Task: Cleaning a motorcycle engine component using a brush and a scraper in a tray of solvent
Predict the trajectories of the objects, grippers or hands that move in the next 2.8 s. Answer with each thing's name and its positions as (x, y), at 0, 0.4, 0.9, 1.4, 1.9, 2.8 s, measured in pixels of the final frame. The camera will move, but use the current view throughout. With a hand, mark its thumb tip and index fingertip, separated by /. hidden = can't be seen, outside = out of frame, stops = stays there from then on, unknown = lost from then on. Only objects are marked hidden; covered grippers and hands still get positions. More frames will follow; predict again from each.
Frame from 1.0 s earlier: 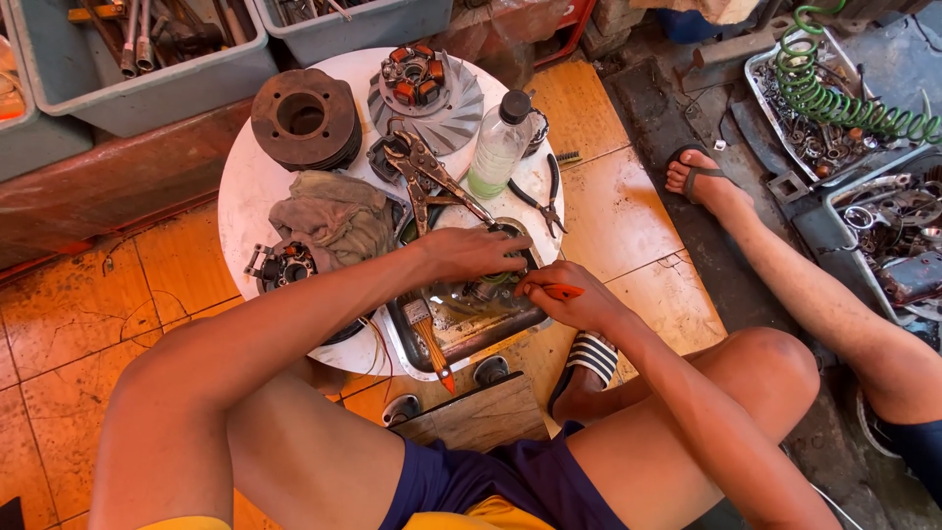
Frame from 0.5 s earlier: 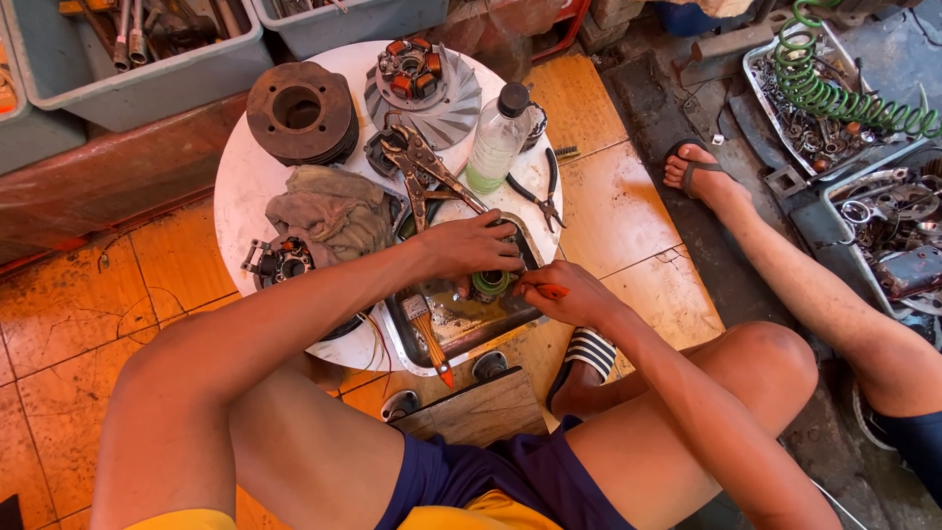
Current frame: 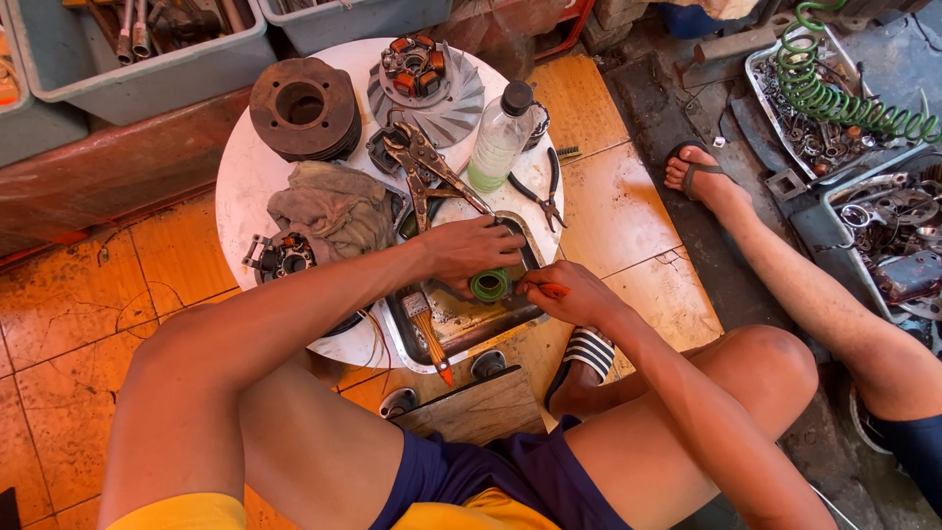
green coil spring: (490, 284) (496, 264) (485, 241) (488, 249) (492, 244) (474, 233)
brush with red-orange handle: (543, 289) (549, 272) (548, 270) (563, 279) (503, 301) (520, 297)
left hand: (464, 296)/(514, 261) (504, 294)/(500, 251) (496, 269)/(494, 217) (475, 269)/(502, 233) (483, 264)/(481, 253) (477, 254)/(472, 264)
right hand: (526, 290)/(527, 295) (535, 274)/(528, 263) (536, 281)/(527, 272) (544, 287)/(537, 281) (498, 309)/(497, 294) (502, 298)/(498, 299)

